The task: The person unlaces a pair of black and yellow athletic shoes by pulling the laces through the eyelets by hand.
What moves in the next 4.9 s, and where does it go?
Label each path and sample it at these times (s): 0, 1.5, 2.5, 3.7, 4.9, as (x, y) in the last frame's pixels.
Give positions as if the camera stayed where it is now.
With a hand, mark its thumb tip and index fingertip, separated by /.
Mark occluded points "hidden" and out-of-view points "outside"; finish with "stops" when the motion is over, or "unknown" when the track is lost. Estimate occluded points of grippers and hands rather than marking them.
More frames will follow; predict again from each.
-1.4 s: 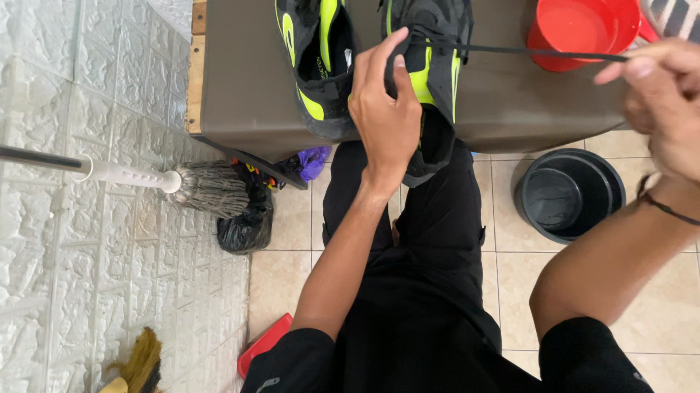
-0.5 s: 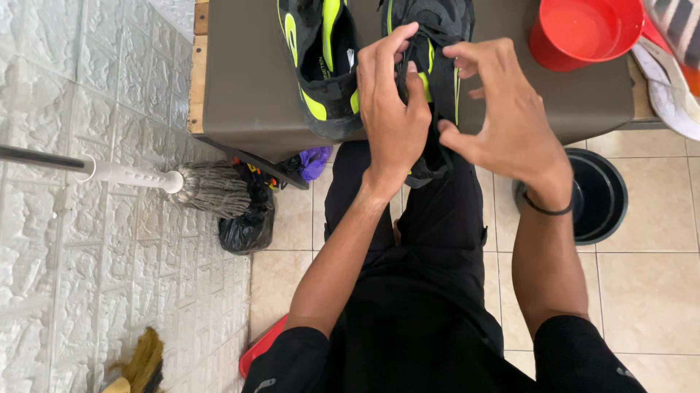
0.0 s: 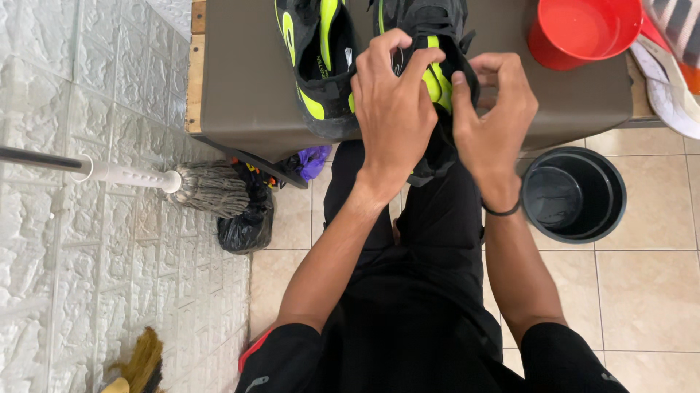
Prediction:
black shoelace: (431, 27) (487, 102) (447, 24) stops
left hand: (407, 88)/(437, 62) (428, 53)/(445, 51) (445, 42)/(451, 47) (441, 32)/(436, 42) (451, 44)/(447, 39)
right hand: (460, 77)/(470, 70) (548, 235)/(529, 238) (474, 82)/(467, 68) (473, 81)/(469, 70) (479, 87)/(473, 70)

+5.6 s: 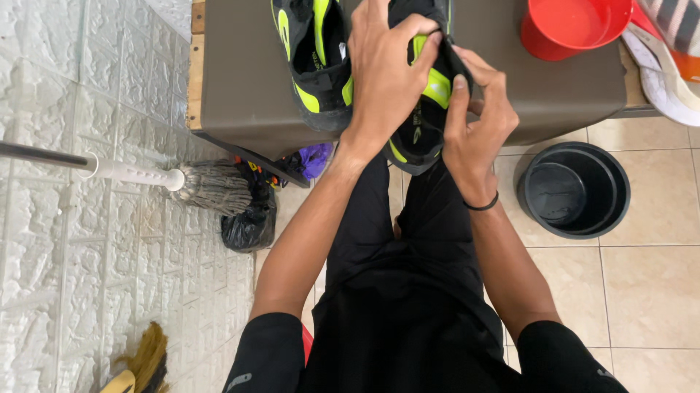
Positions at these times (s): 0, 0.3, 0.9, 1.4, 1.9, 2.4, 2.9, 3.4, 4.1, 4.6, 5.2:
black and yellow athletic shoe: (422, 60) (428, 57) (430, 55) (430, 55) (446, 50) (433, 50) (424, 54) (428, 56) (425, 56) stops
black shoelace: (429, 15) (434, 11) (435, 9) (436, 11) (440, 11) (382, 14) (415, 26) (443, 28) stops
left hand: (438, 40)/(435, 38) (437, 39)/(429, 51) (449, 38)/(446, 36) (438, 36)/(435, 43) outside/(396, 37) outside/(297, 48) (400, 45)/(394, 37) (435, 37)/(434, 36) (432, 47)/(431, 50) (434, 50)/(436, 48) (429, 55)/(426, 53)
right hand: (464, 79)/(461, 62) (473, 72)/(471, 62) (473, 75)/(472, 62) (476, 77)/(473, 62) (498, 67)/(498, 64) (488, 66)/(490, 60) (467, 72)/(466, 65) (470, 74)/(466, 69) (473, 67)/(469, 61) (467, 79)/(467, 58) (470, 70)/(468, 58)

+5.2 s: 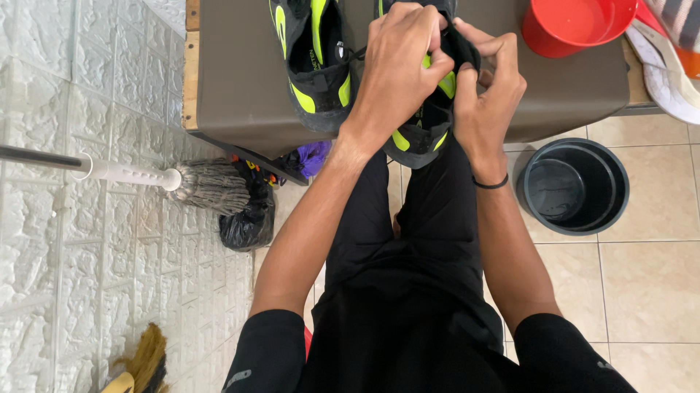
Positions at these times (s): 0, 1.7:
left hand: (430, 54)/(427, 51) (380, 37)/(382, 2)

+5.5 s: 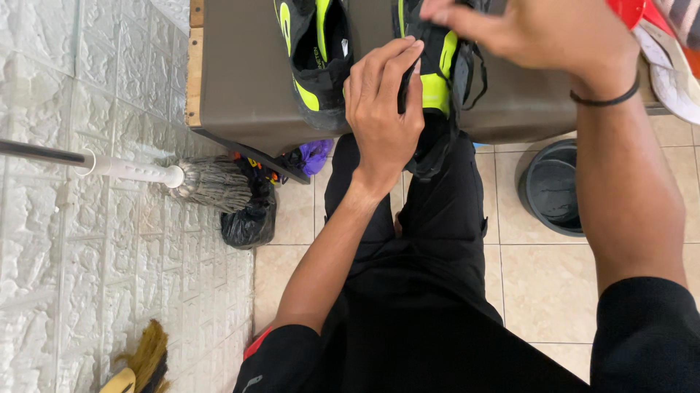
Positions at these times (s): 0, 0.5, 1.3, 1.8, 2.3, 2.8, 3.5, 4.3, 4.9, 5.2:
black and yellow athletic shoe: (435, 63) (438, 65) (436, 46) (416, 59) (420, 64) (421, 49) (431, 48) (441, 57) (432, 60) (439, 62)
black shoelace: hidden hidden (453, 18) (453, 18) (439, 31) (404, 5) (465, 18) (460, 3) (434, 26) (465, 35)
left hand: (414, 68)/(421, 49) (414, 67)/(421, 48) (409, 56)/(413, 50) (401, 72)/(413, 44) (426, 25)/(424, 19) outside (451, 4)/(456, 10) outside/(419, 1) outside (457, 22)/(471, 14)

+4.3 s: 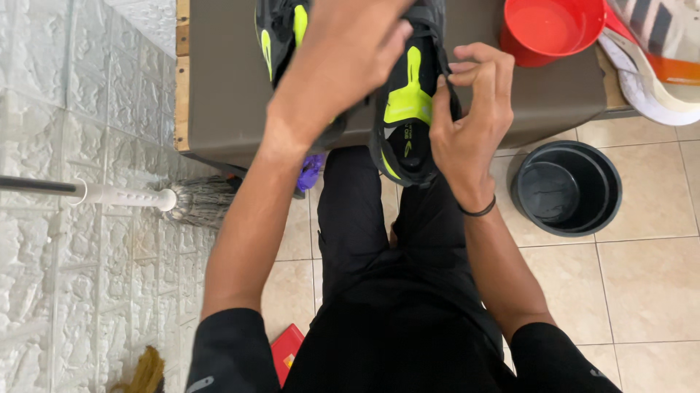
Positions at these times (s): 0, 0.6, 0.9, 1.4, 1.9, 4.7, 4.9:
black and yellow athletic shoe: (409, 72) (402, 75) (409, 76) (404, 78) (406, 81) (387, 111) (388, 109)
black shoelace: (421, 22) (400, 44) (432, 50) (422, 29) (401, 36) (401, 36) (365, 83)
left hand: (390, 9)/(383, 22) (410, 16)/(398, 19) (423, 39)/(435, 31) (423, 4)/outside (418, 83)/(392, 32) (357, 126)/(359, 117) (356, 125)/(358, 116)
right hand: (453, 80)/(458, 89) (450, 88)/(455, 96) (442, 84)/(445, 81) (437, 88)/(425, 72) (446, 83)/(448, 44) (392, 74)/(348, 52) (388, 73)/(361, 70)

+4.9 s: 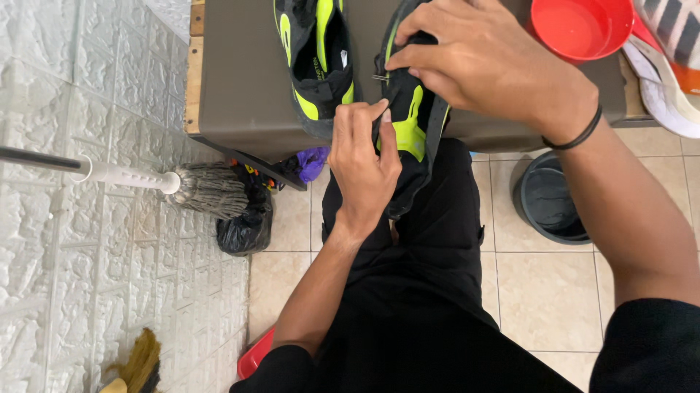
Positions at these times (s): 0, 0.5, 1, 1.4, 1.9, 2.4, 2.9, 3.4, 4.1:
black shoelace: (394, 72) (404, 54) (407, 79) (401, 75) (396, 71) (397, 69) (395, 70) (396, 69) (416, 68)
left hand: (382, 115)/(384, 106) (387, 114)/(392, 105) (397, 99)/(391, 94) (386, 94)/(383, 97) (385, 89)/(382, 93) (384, 86)/(379, 94) (381, 92)/(374, 95) (383, 87)/(377, 94) (380, 98)/(382, 101)
right hand: (419, 63)/(391, 59) (412, 44)/(420, 49) (413, 86)/(415, 84) (404, 82)/(406, 87) (401, 78)/(407, 83) (398, 77)/(401, 79) (400, 79)/(402, 80) (400, 75)/(403, 78) (431, 71)/(441, 75)

